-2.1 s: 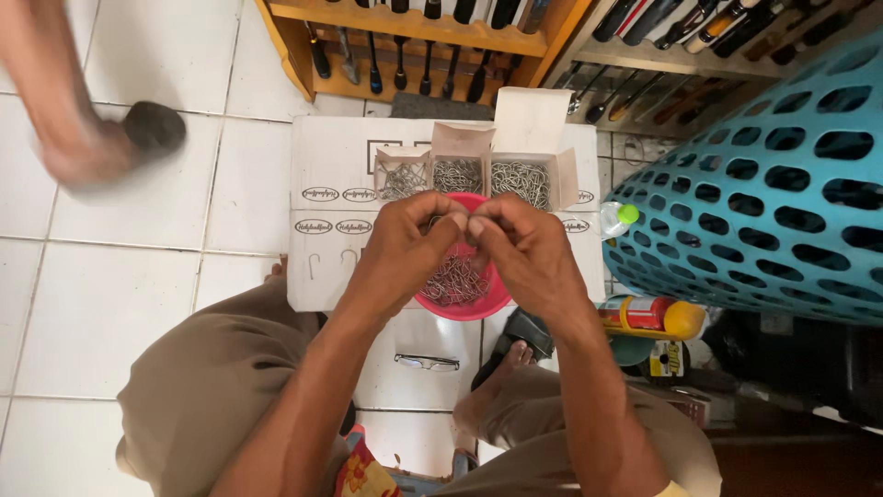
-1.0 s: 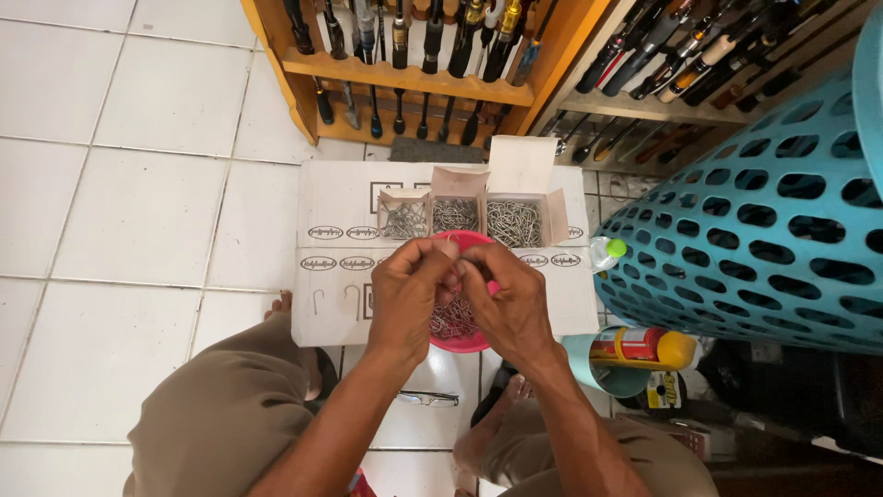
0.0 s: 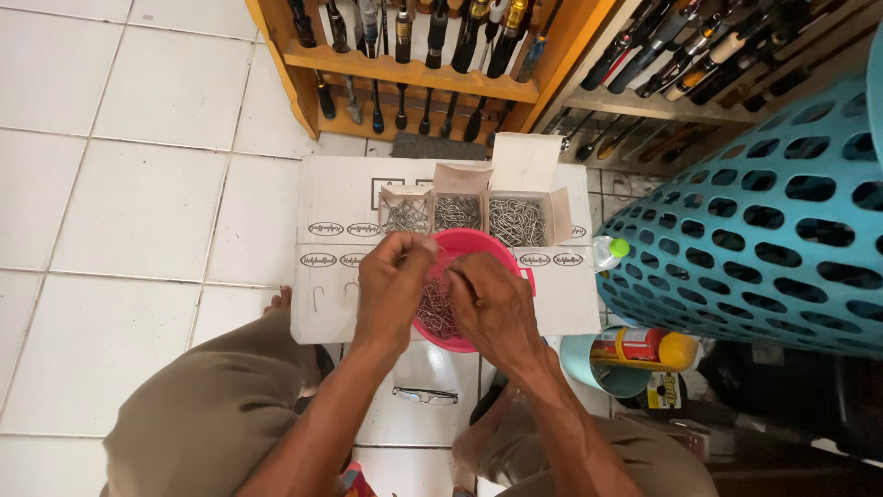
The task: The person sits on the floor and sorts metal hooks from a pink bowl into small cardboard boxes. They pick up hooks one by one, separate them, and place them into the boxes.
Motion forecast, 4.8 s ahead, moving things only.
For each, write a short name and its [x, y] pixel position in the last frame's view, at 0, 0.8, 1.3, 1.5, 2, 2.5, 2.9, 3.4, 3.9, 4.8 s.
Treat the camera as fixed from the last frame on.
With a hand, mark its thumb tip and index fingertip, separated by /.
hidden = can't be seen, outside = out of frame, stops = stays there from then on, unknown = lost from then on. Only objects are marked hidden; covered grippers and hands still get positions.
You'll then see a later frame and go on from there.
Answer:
silver fish hook: hidden hidden hidden hidden hidden [464, 273] [466, 271] [466, 248] [458, 258] [436, 258]
left hand: [432, 246]/[437, 253] [377, 222]/[381, 214] [387, 218]/[400, 217] [405, 222]/[420, 222] [409, 226]/[426, 227] [436, 252]/[448, 250] [443, 273]/[455, 268] [442, 252]/[450, 250] [416, 219]/[441, 231] [412, 229]/[440, 230]
right hand: [453, 272]/[447, 274] [472, 257]/[470, 246] [453, 307]/[444, 298] [443, 312]/[435, 289] [459, 301]/[461, 299] [477, 282]/[470, 280] [487, 279]/[474, 277] [471, 280]/[457, 270] [475, 261]/[467, 256] [441, 276]/[436, 274]

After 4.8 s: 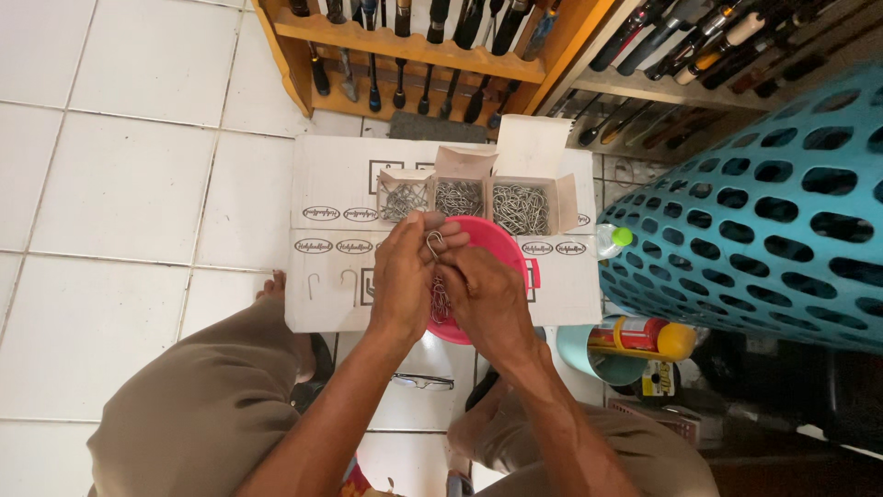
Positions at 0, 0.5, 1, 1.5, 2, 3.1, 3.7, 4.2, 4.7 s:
large silver fish hook: [432, 244] [418, 244] [411, 236] hidden hidden hidden hidden hidden hidden
silver fish hook: [437, 247] [434, 239] [481, 223] [491, 199] hidden hidden hidden hidden hidden
left hand: [413, 216]/[441, 217] [406, 216]/[429, 218] [413, 223]/[424, 210] [412, 222]/[421, 210] [418, 224]/[427, 212] [444, 242]/[457, 237] [467, 263]/[475, 249] [447, 253]/[465, 238] [459, 273]/[467, 249]
right hand: [442, 266]/[437, 264] [452, 255]/[445, 256] [500, 234]/[496, 233] [495, 204]/[488, 193] [448, 300]/[441, 274] [486, 263]/[478, 248] [484, 259]/[476, 246] [480, 268]/[472, 259] [479, 269]/[473, 259]

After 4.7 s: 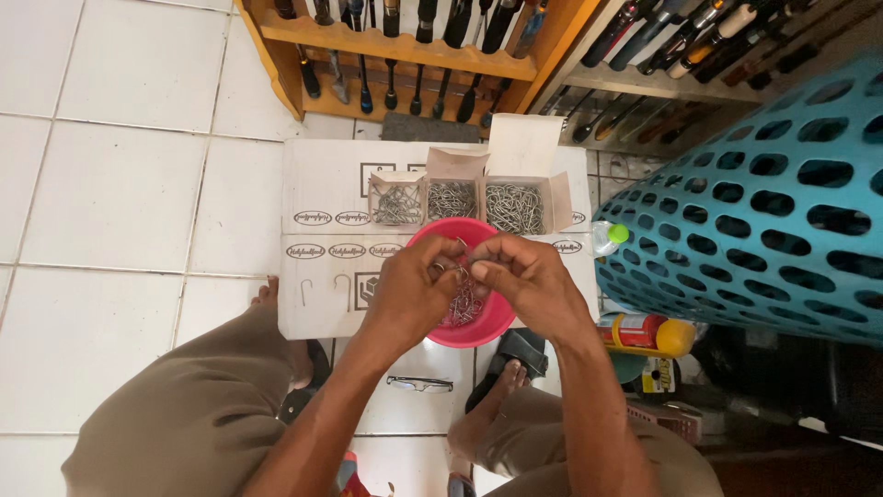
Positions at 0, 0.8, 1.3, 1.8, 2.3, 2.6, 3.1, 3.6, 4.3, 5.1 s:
large silver fish hook: hidden [418, 248] [410, 248] [406, 241] [394, 239] [404, 238] [408, 240] hidden hidden hidden
silver fish hook: [458, 266] [424, 250] [416, 253] [470, 211] hidden hidden hidden hidden hidden hidden
silver fish hook: hidden hidden hidden hidden hidden hidden hidden [468, 265] [469, 273] [473, 247]
left hand: [453, 276]/[461, 251] [394, 225]/[426, 220] [399, 231]/[419, 218] [403, 239]/[411, 217] [388, 230]/[402, 212] [400, 232]/[413, 216] [405, 230]/[418, 216] [440, 253]/[452, 246] [447, 277]/[456, 272] [449, 267]/[460, 266]
right hand: [473, 271]/[467, 261] [434, 270]/[430, 261] [435, 272]/[432, 267] [492, 229]/[485, 236] [455, 252]/[447, 250] [444, 300]/[439, 289] [442, 286]/[449, 290] [488, 273]/[477, 277] [488, 268]/[471, 273] [471, 254]/[464, 232]

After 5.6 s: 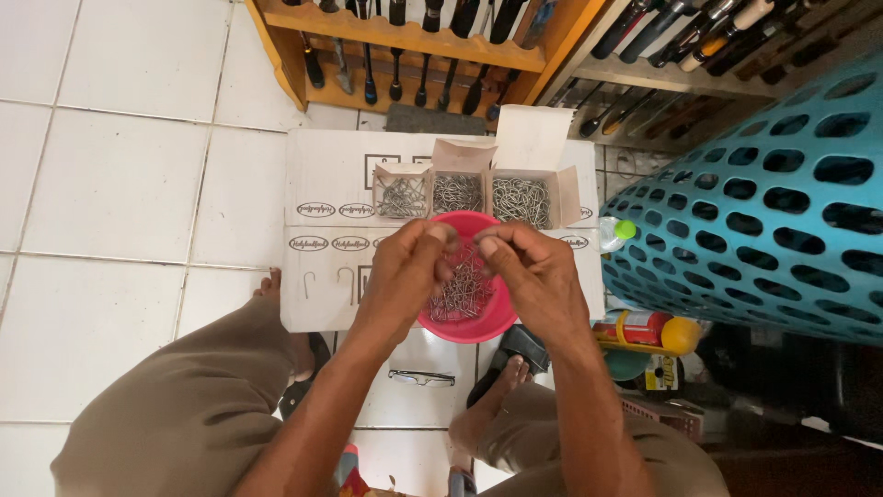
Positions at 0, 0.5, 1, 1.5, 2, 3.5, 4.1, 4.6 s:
large silver fish hook: hidden hidden [433, 246] [427, 242] [422, 238] hidden hidden [448, 265]
silver fish hook: [470, 244] [455, 251] [472, 247] [544, 205] hidden hidden hidden hidden
left hand: [440, 231]/[462, 242] [448, 256]/[468, 238] [431, 247]/[448, 227] [423, 241]/[444, 227] [417, 235]/[437, 220] [461, 261]/[472, 255] [463, 262]/[474, 261] [438, 215]/[466, 238]
right hand: [485, 241]/[472, 241] [461, 254]/[452, 247] [490, 237]/[479, 225] [549, 211]/[550, 193] [472, 243]/[466, 229] [475, 253]/[472, 248] [474, 248]/[466, 235] [492, 254]/[481, 247]

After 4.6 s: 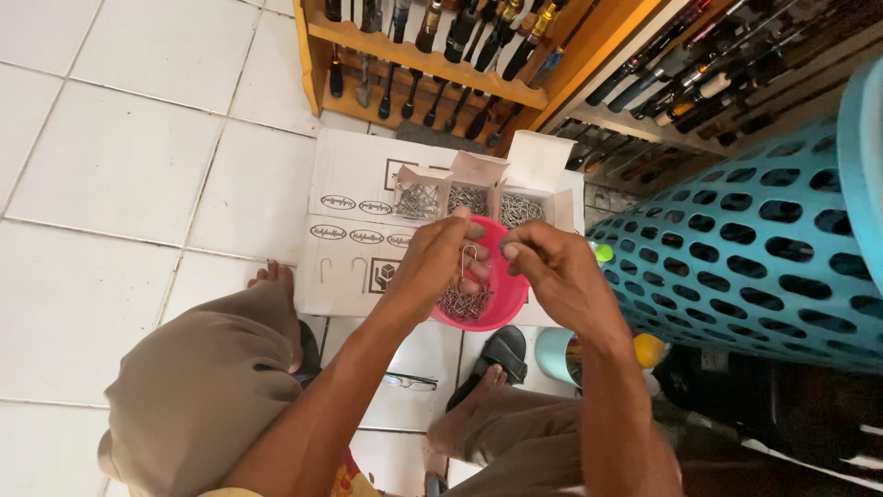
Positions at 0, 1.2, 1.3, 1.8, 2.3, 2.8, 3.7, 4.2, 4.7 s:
large silver fish hook: [466, 257] [432, 232] [429, 230] [400, 204] [387, 206] [425, 224] [445, 264] [454, 283] [454, 290]
silver fish hook: [504, 246] [480, 245] [490, 231] [446, 201] hidden hidden hidden hidden hidden
silver fish hook: hidden hidden hidden hidden hidden hidden [460, 262] [465, 285] [465, 287]
left hand: [467, 210]/[481, 236] [440, 228]/[455, 225] [431, 232]/[445, 213] [402, 195]/[419, 181] [387, 198]/[407, 183] [423, 219]/[442, 206] [434, 224]/[448, 226] [461, 227]/[479, 270] [465, 231]/[477, 279]
right hand: [510, 248]/[499, 242] [489, 234]/[487, 232] [493, 228]/[491, 222] [444, 205]/[442, 199] [452, 201]/[445, 193] [452, 269]/[445, 266] [481, 266]/[464, 263] [475, 281]/[461, 278] [475, 278]/[463, 279]

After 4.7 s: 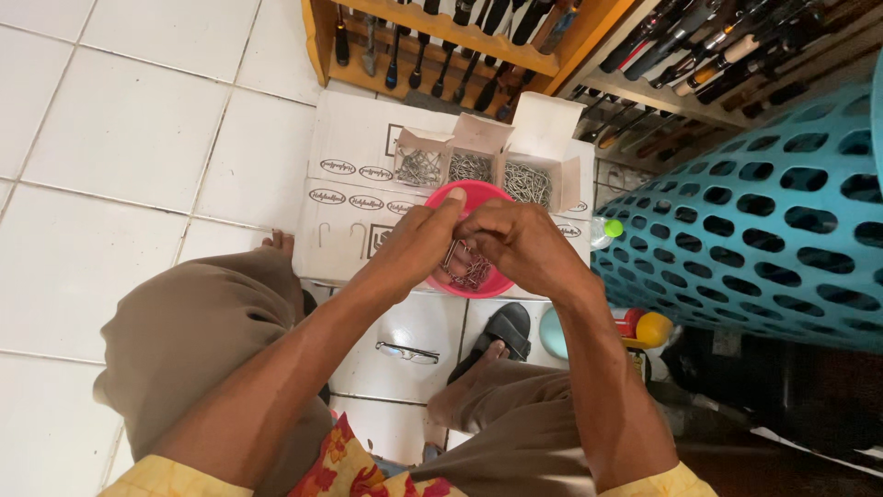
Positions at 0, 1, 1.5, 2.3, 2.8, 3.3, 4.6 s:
silver fish hook: [462, 251] [499, 161] hidden hidden hidden hidden hidden
small silver fish hook: hidden hidden hidden hidden [453, 228] [454, 207] [402, 160]
left hand: [462, 192]/[475, 244] [439, 185]/[452, 203] [433, 181]/[447, 201] [440, 185]/[457, 203] [440, 189]/[456, 206] [437, 196]/[457, 200] [393, 164]/[396, 160]
right hand: [473, 242]/[460, 243] [502, 168]/[501, 153] [491, 160]/[481, 150] [448, 239]/[446, 228] [466, 237]/[457, 239] [460, 215]/[460, 216] [473, 199]/[466, 201]

